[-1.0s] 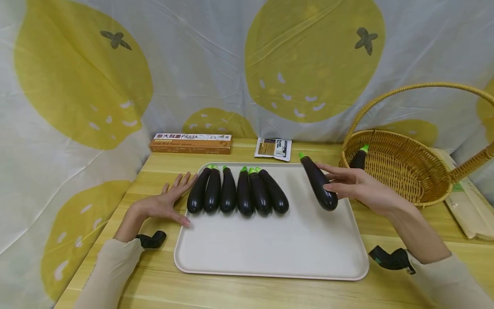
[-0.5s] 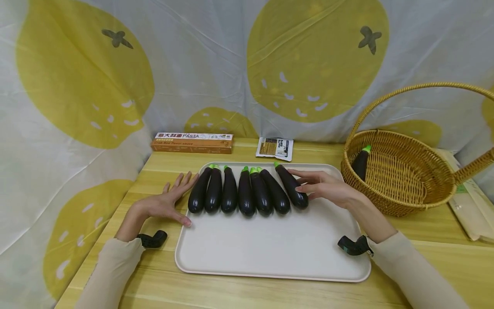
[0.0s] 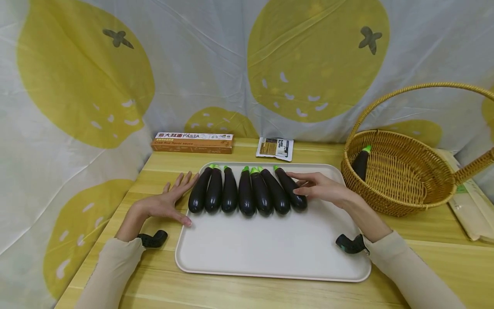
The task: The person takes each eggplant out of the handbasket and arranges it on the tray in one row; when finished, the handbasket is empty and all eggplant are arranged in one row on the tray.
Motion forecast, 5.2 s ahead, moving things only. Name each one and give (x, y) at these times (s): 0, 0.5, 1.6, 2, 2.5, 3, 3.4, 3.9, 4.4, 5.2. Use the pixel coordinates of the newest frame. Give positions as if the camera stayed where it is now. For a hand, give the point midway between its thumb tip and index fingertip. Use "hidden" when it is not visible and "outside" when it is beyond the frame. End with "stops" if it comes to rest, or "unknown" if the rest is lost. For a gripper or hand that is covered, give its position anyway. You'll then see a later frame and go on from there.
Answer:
dark purple eggplant with green stem: (360, 165) (360, 165) (360, 165) (360, 165) (360, 165) (360, 165) (361, 164) (361, 163) (360, 161) (380, 166)
right hand: (285, 183) (289, 181) (286, 186) (290, 184) (340, 158) (367, 159) (360, 160) (357, 161) (357, 162) (381, 162)

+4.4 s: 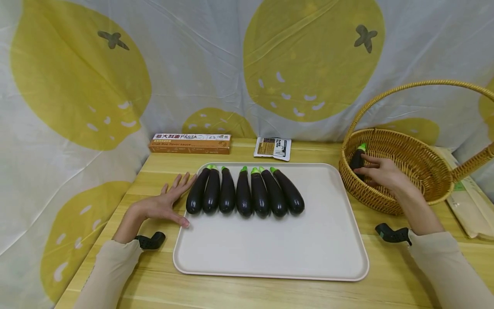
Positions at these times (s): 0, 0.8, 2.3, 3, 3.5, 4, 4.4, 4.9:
dark purple eggplant with green stem: (357, 160) (376, 165) (309, 184) (306, 186) stops
right hand: (355, 161) (379, 160) (304, 182) (301, 184) (301, 183) (301, 185) stops

